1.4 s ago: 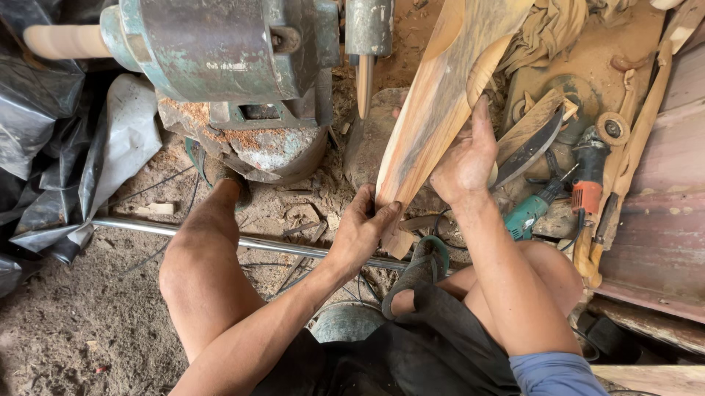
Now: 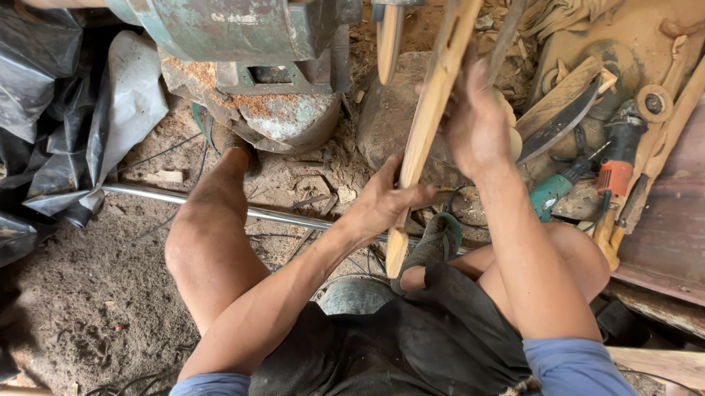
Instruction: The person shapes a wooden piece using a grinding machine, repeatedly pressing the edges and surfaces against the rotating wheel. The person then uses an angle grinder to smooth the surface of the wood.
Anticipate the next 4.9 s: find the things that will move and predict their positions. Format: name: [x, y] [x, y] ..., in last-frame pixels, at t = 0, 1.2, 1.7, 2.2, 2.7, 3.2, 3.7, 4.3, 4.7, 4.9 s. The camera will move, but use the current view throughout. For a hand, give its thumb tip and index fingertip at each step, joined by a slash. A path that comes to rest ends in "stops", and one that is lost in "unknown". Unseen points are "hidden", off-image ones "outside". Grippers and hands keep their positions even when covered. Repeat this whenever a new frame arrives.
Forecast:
carved wooden knife sheath: [427, 119] [437, 97] [403, 150] [393, 149] [411, 161] [415, 171] stops
left hand: [432, 195]/[407, 156] [433, 174]/[405, 147] [416, 177]/[383, 126] [400, 183]/[375, 137] [421, 198]/[426, 166] [412, 144]/[408, 134] [408, 140]/[409, 138] [408, 139]/[410, 141] stops
right hand: [487, 67]/[465, 49] [472, 80]/[467, 52] [428, 100]/[430, 58] [413, 92]/[408, 60] [435, 108]/[438, 76] [413, 105]/[408, 102] [406, 97]/[399, 96] [405, 96]/[400, 96] [402, 100]/[398, 101] [401, 102]/[399, 105]

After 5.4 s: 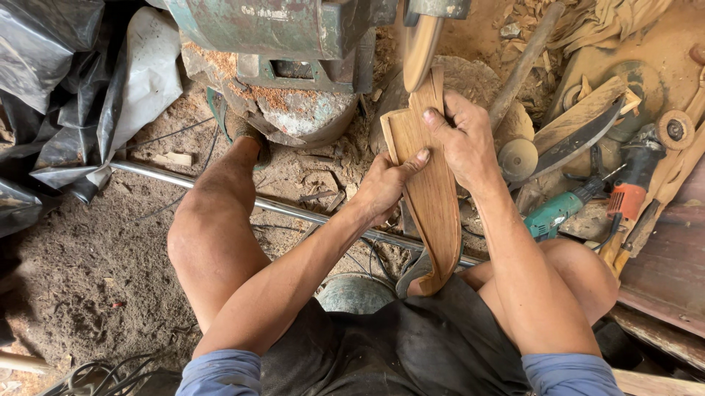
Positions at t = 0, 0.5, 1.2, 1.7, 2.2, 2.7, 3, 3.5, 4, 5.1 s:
carved wooden knife sheath: [430, 185] [427, 183] [431, 181] [426, 190] [447, 193] [424, 172] [417, 162] [419, 154] [415, 161] [422, 151]
left hand: [427, 152]/[429, 153] [433, 165]/[419, 171] [431, 150]/[432, 149] [425, 157]/[428, 159] [451, 212]/[426, 162] [451, 184]/[409, 148] [436, 182]/[395, 138] [435, 168]/[410, 134] [429, 176]/[410, 142] [433, 164]/[419, 140]
right hand: [425, 112]/[424, 114] [441, 119]/[437, 118] [434, 107]/[427, 101] [427, 115]/[433, 128] [486, 115]/[459, 108] [459, 120]/[460, 86] [438, 105]/[435, 71] [434, 94]/[432, 66] [431, 103]/[431, 74] [447, 82]/[439, 56]

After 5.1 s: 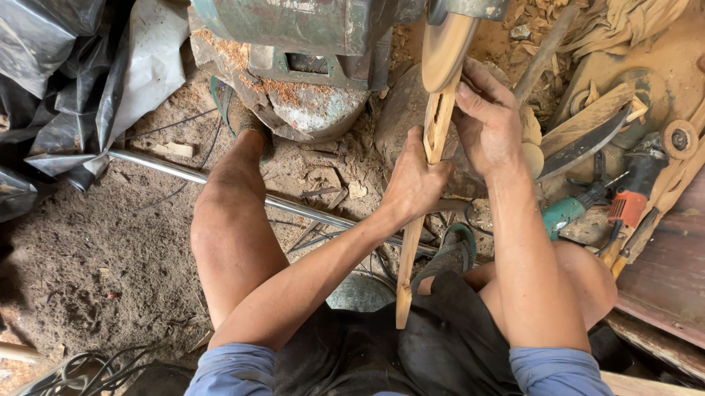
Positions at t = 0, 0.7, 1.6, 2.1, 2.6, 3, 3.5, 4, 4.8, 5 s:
carved wooden knife sheath: [433, 154] [422, 169] [432, 149] [422, 163] [416, 168] [433, 165] [433, 157] stops
left hand: [444, 168]/[428, 141] [435, 184]/[416, 143] [442, 159]/[428, 131] [435, 181]/[413, 133] [430, 186]/[416, 147] [432, 196]/[413, 134] [438, 189]/[413, 122] [439, 189]/[425, 136] stops
right hand: [463, 85]/[455, 57] [445, 109]/[443, 79] [462, 81]/[455, 45] [445, 99]/[444, 78] [439, 113]/[443, 87] [469, 151]/[480, 81] [467, 133]/[460, 88] [458, 129]/[452, 87] [453, 131]/[448, 89] [457, 128]/[450, 84]

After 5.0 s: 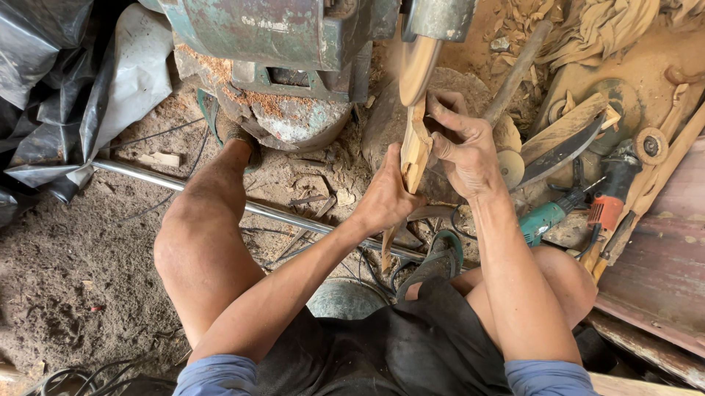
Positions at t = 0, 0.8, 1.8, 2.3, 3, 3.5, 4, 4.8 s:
left hand: [422, 200]/[406, 148] [420, 204]/[404, 151] [423, 199]/[404, 152] [429, 200]/[411, 152] [418, 189]/[400, 136] [421, 193]/[398, 142] [413, 198]/[396, 154] [411, 210]/[391, 164]
right hand: [432, 142]/[426, 100] [427, 149]/[421, 110] [432, 136]/[426, 100] [444, 130]/[436, 102] [447, 124]/[431, 93] [440, 128]/[424, 101] [429, 138]/[419, 110] [423, 148]/[412, 121]

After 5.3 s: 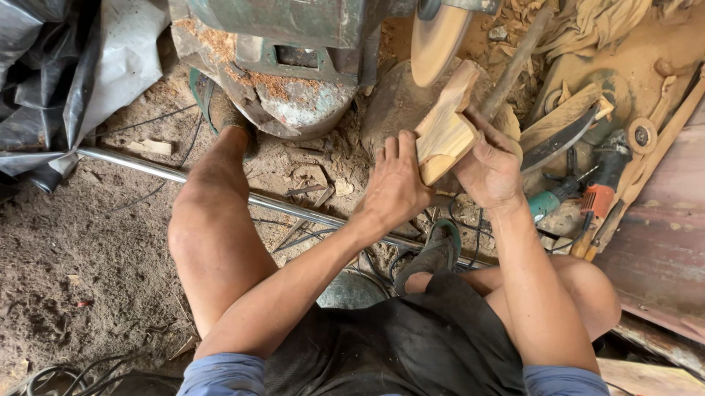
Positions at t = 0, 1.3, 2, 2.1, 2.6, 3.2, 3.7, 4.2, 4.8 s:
carved wooden knife sheath: [434, 148] [421, 151] [418, 158] [417, 158] [424, 161] [431, 136] [425, 134] [421, 144] [416, 150]
left hand: [416, 189]/[410, 141] [427, 186]/[408, 138] [420, 194]/[404, 149] [423, 194]/[405, 145] [400, 188]/[401, 138] [425, 173]/[410, 115] [425, 165]/[408, 113] [426, 178]/[406, 125] [422, 186]/[405, 135]
right hand: [482, 138]/[461, 104] [445, 123]/[434, 90] [440, 133]/[431, 102] [440, 137]/[431, 103] [488, 140]/[461, 120] [467, 110]/[454, 82] [457, 103]/[442, 77] [446, 113]/[430, 93] [439, 122]/[422, 103]

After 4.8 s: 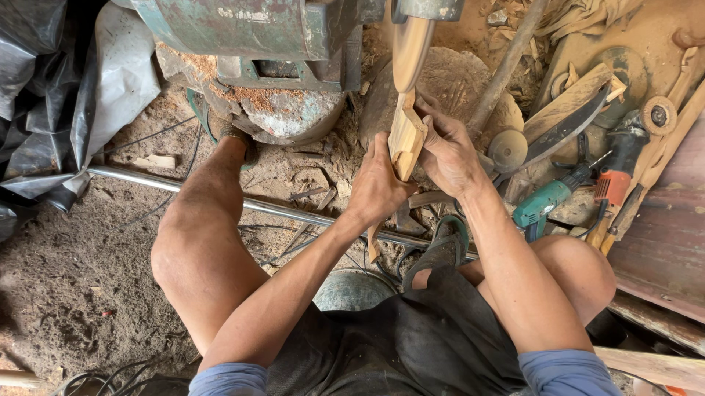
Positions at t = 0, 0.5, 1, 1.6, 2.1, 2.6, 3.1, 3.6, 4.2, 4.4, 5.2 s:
carved wooden knife sheath: [403, 154] [401, 155] [415, 151] [421, 151] [405, 136] [401, 126] [400, 133] [398, 139] [395, 149] [396, 156] [447, 178]
left hand: [413, 189]/[393, 138] [412, 193]/[391, 141] [426, 185]/[387, 131] [427, 181]/[396, 127] [418, 160]/[397, 123] [416, 145]/[396, 97] [415, 155]/[396, 112] [413, 164]/[392, 125] [408, 177]/[387, 132] [410, 185]/[390, 140] [415, 205]/[478, 173]
right hand: [422, 125]/[405, 106] [420, 130]/[404, 109] [476, 126]/[453, 111] [466, 113]/[447, 88] [439, 89]/[425, 56] [431, 81]/[427, 46] [420, 89]/[412, 54] [418, 104]/[406, 75] [415, 118]/[402, 93] [415, 129]/[399, 101] [479, 147]/[438, 141]

